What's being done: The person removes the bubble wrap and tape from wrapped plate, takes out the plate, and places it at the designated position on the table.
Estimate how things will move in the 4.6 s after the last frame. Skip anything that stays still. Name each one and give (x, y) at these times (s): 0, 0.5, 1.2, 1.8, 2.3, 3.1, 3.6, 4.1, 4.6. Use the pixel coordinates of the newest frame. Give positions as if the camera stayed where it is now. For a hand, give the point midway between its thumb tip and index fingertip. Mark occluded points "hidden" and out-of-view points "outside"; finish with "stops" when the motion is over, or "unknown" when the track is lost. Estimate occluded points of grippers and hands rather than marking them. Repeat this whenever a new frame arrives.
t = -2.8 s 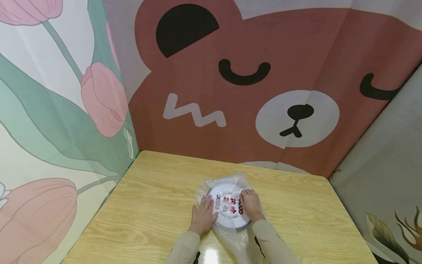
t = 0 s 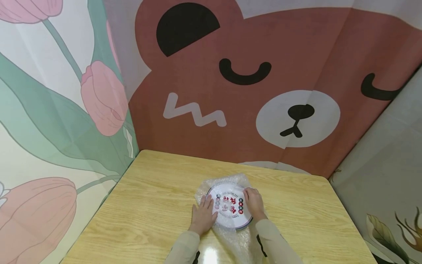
right hand: (246, 192) (248, 192) (251, 191) (252, 190) (254, 191) (260, 188) (262, 188) (261, 190) (260, 193)

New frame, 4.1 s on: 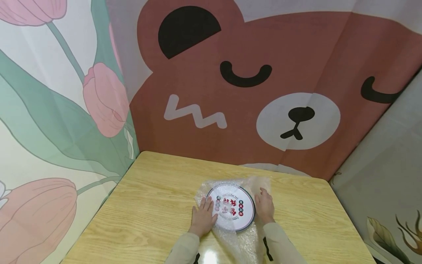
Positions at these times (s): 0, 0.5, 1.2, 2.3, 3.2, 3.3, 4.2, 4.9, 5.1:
right hand: (261, 192) (260, 195) (259, 200) (258, 199) (258, 198) (258, 198) (255, 200) (251, 202) (249, 204)

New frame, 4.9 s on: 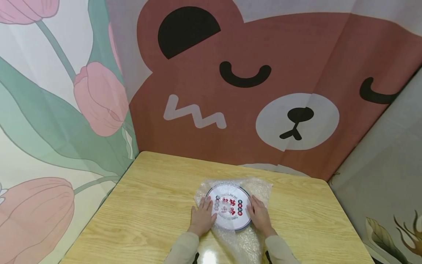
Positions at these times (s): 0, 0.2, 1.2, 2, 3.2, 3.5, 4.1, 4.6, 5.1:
right hand: (250, 202) (248, 204) (246, 209) (244, 209) stops

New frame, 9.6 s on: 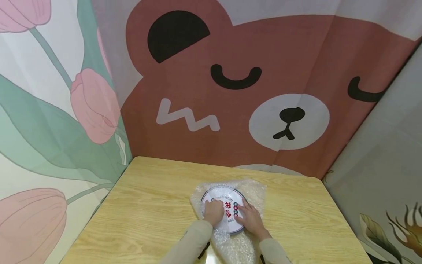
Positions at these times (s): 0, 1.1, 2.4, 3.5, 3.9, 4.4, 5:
left hand: (223, 210) (222, 207) (221, 205) (219, 207) (219, 207) (216, 204) (212, 205)

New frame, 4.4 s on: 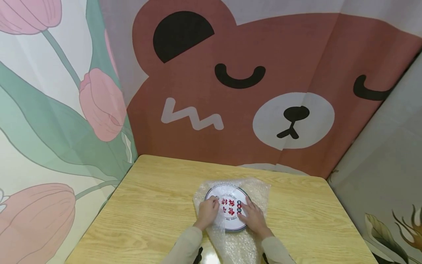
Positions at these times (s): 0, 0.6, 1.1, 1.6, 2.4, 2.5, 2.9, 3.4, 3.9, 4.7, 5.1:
clear bubble wrap sheet: (233, 217) (233, 218) (232, 218) (232, 218) (232, 218) (232, 217) (231, 218) (230, 218) (229, 218) (227, 220) (225, 220)
left hand: (220, 202) (216, 202) (214, 202) (212, 203) (209, 204) (209, 204) (208, 205) (205, 205) (201, 205) (196, 214) (192, 221)

